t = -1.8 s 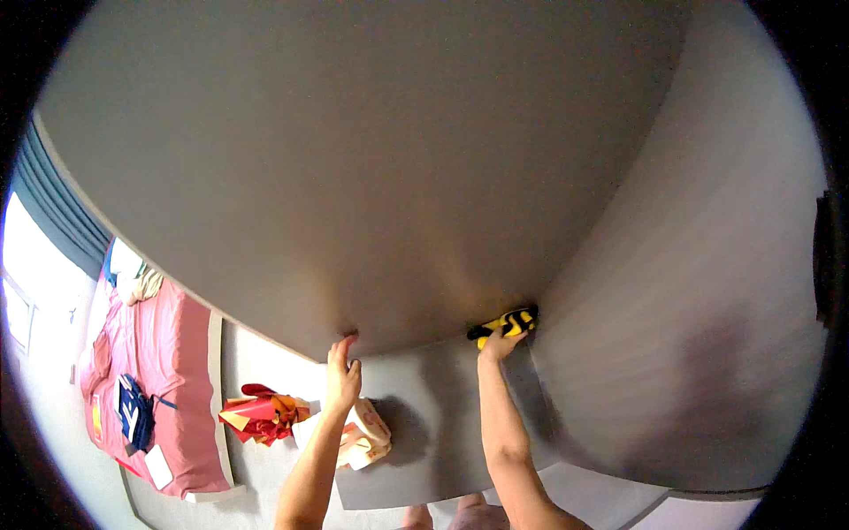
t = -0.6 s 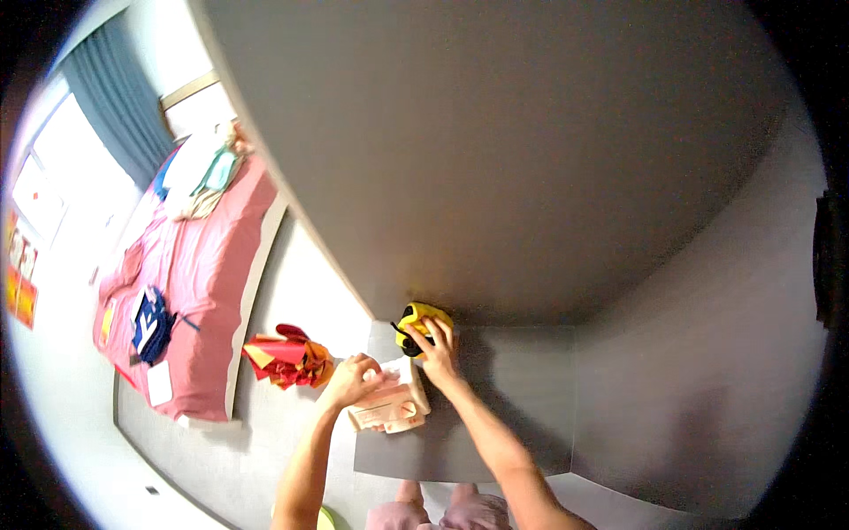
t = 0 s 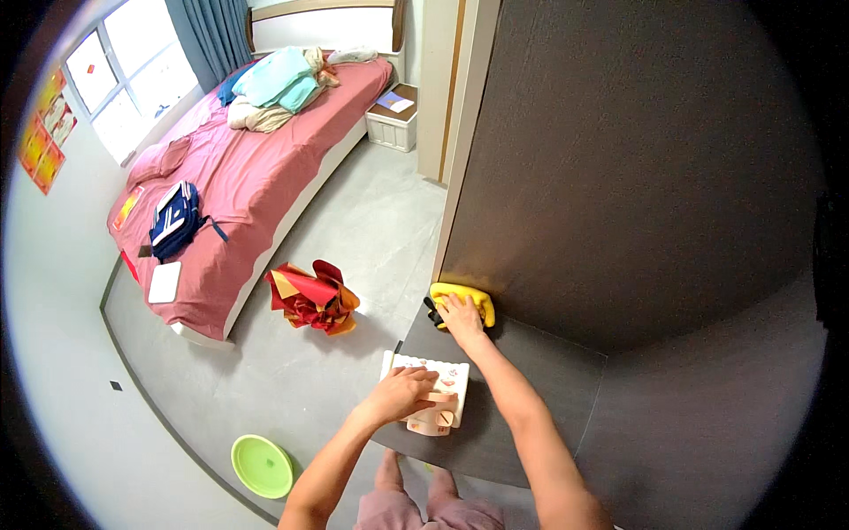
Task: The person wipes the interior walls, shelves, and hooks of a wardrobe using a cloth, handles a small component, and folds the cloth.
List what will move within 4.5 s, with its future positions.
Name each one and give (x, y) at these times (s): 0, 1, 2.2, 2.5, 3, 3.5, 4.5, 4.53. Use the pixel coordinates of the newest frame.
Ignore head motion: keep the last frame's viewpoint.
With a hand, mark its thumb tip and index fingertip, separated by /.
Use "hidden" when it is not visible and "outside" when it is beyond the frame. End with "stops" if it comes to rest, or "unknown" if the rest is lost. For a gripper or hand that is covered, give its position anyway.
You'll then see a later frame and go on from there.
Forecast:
yellow cloth with black trim: (462, 303) (580, 373) (528, 444) (527, 463) (539, 455) (524, 460) (523, 430) (511, 451)
pink and cream toy house: (427, 394) (436, 352) stops
left hand: (427, 397)/(434, 379) (432, 338)/(434, 322) (515, 425)/(531, 413) (507, 406)/(520, 413) (523, 395)/(527, 385) (475, 461)/(479, 451) (498, 473)/(510, 435) (489, 484)/(503, 446)
right hand: (444, 312)/(439, 300) (577, 365)/(589, 357) (556, 451)/(561, 436) (557, 493)/(565, 481) (569, 496)/(580, 481) (533, 456)/(551, 451) (520, 423)/(549, 417) (512, 435)/(541, 429)

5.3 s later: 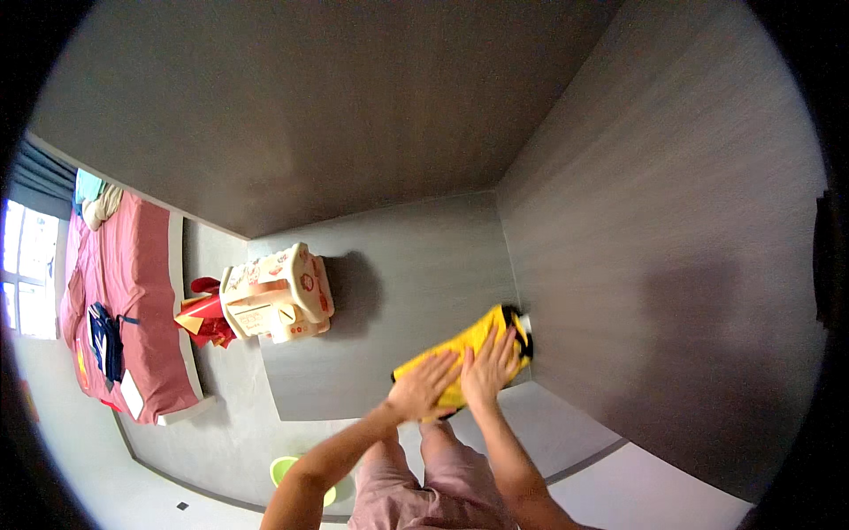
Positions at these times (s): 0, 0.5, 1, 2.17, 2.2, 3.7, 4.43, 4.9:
yellow cloth with black trim: (466, 360) (455, 271) (461, 345) (475, 340) (477, 352) (446, 241) (417, 264) (425, 262)
pink and cream toy house: (277, 294) (277, 294) (277, 294) (277, 294) (277, 294) (277, 294) (277, 294) (261, 304)
left hand: (457, 407)/(458, 360) (452, 293)/(453, 244) (452, 387)/(458, 334) (454, 362)/(484, 339) (456, 370)/(487, 349) (449, 278)/(439, 230) (350, 303)/(345, 272) (238, 308)/(237, 295)
right hand: (469, 345)/(497, 324) (468, 224)/(486, 213) (472, 341)/(501, 320) (493, 340)/(511, 325) (496, 350)/(513, 337) (449, 219)/(464, 205) (409, 233)/(422, 210) (431, 229)/(438, 206)

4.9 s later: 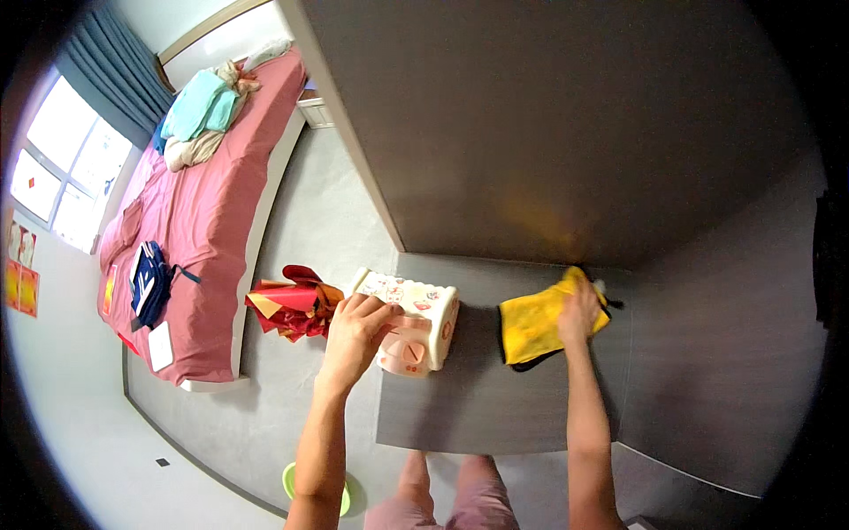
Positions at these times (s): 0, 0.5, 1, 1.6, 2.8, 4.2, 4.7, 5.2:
yellow cloth with black trim: (550, 319) (430, 312) (453, 416) (536, 405) (516, 413) (445, 320) (435, 309) (435, 367)
pink and cream toy house: (407, 322) (304, 323) (475, 320) (611, 294) stops
left hand: (392, 322)/(397, 309) (285, 331)/(281, 315) (478, 323)/(487, 302) (634, 281)/(641, 273) (488, 448)/(503, 418) (468, 357)/(440, 331) (455, 347)/(424, 320) (455, 405)/(432, 379)
right hand: (564, 291)/(575, 271) (421, 283)/(432, 258) (445, 394)/(436, 373) (543, 389)/(560, 371) (519, 393)/(545, 374) (433, 305)/(433, 277) (423, 289)/(425, 265) (422, 356)/(424, 322)

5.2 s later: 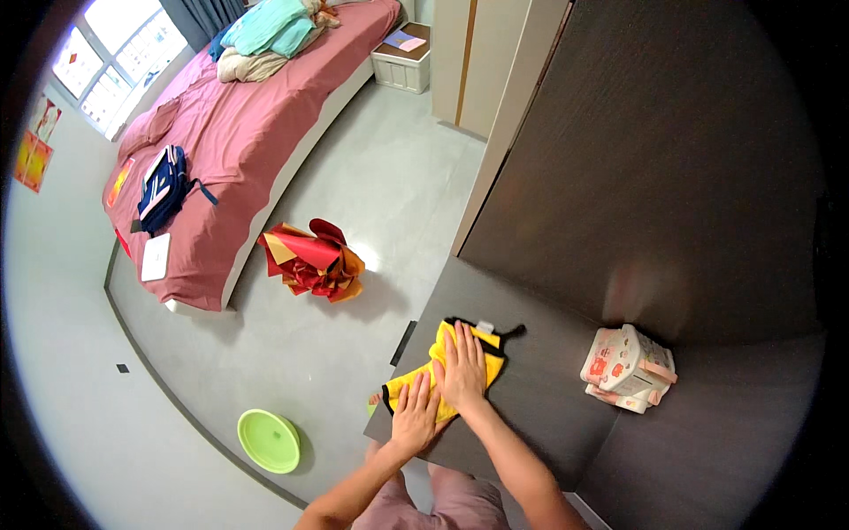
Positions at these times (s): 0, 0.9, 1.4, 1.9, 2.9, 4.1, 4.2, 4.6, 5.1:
yellow cloth with black trim: (444, 372) (452, 303) (506, 364) (508, 321) (419, 414) (468, 451) (474, 446) (485, 347) (449, 299)
left hand: (448, 414)/(436, 382) (468, 342)/(448, 302) (486, 385)/(505, 362) (489, 330)/(509, 314) (402, 437)/(408, 424) (442, 468)/(460, 452) (443, 458)/(466, 442) (458, 364)/(479, 337) (436, 335)/(434, 301)
right hand: (435, 358)/(450, 326) (444, 282)/(445, 256) (515, 349)/(531, 333) (528, 303)/(541, 298) (409, 406)/(421, 383) (470, 445)/(501, 429) (472, 434)/(508, 417) (492, 321)/(532, 315) (441, 276)/(455, 254)

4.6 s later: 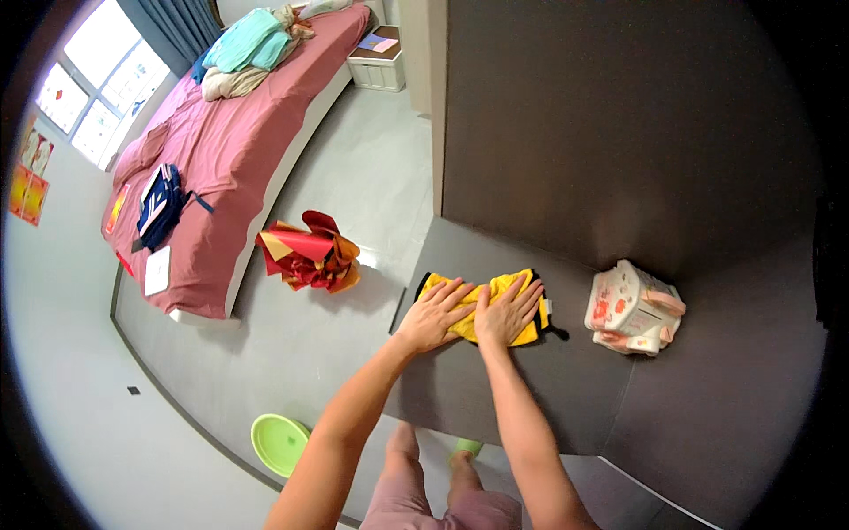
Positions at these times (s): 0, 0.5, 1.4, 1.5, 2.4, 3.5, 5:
yellow cloth with black trim: (484, 309) (442, 264) (379, 422) (373, 443) (574, 421) (463, 402) (532, 404)
left hand: (459, 330)/(477, 297) (434, 302)/(428, 268) (365, 447)/(366, 430) (360, 459)/(367, 445) (516, 418)/(521, 398) (381, 373)/(373, 354) (505, 417)/(519, 413)
right hand: (488, 282)/(527, 271) (432, 243)/(442, 221) (364, 405)/(371, 396) (386, 415)/(387, 398) (562, 434)/(601, 416) (443, 414)/(458, 389) (516, 397)/(541, 410)

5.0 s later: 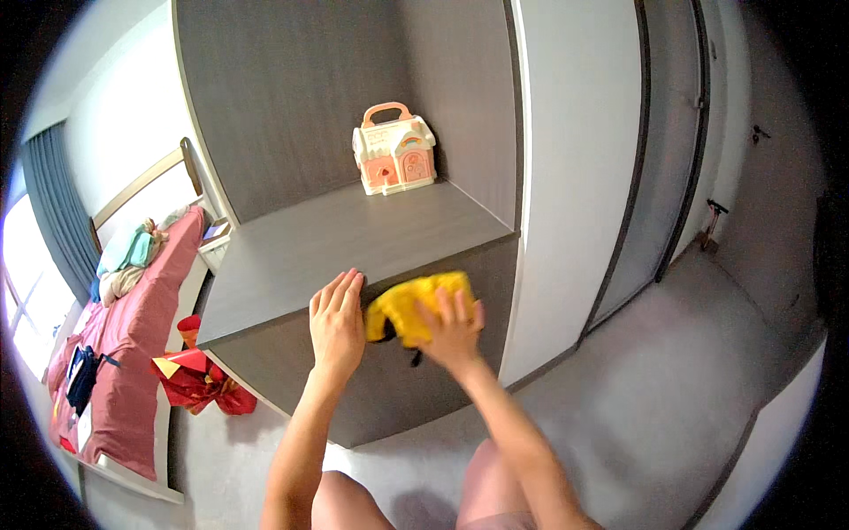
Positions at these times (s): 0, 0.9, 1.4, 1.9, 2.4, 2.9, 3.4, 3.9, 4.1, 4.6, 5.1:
yellow cloth with black trim: (418, 309) (483, 279) (252, 355) (327, 402) (367, 417) (373, 343) (419, 372) (440, 394) (439, 373) (448, 323) (493, 372)
left hand: (355, 297)/(357, 273) (276, 410)/(252, 395) (279, 423)/(281, 406) (280, 422)/(285, 413) (307, 425)/(295, 409) (324, 430)/(303, 407) (353, 426)/(347, 400) (361, 425)/(357, 396) (360, 421)/(350, 395) (357, 422)/(356, 399) (341, 429)/(340, 409)
right hand: (407, 328)/(421, 294) (468, 287)/(514, 267) (244, 373)/(219, 359) (327, 415)/(306, 416) (363, 422)/(341, 424) (370, 362)/(356, 357) (425, 380)/(407, 380) (438, 402)/(435, 400) (439, 373)/(437, 364) (425, 341)/(443, 324) (483, 381)/(497, 367)

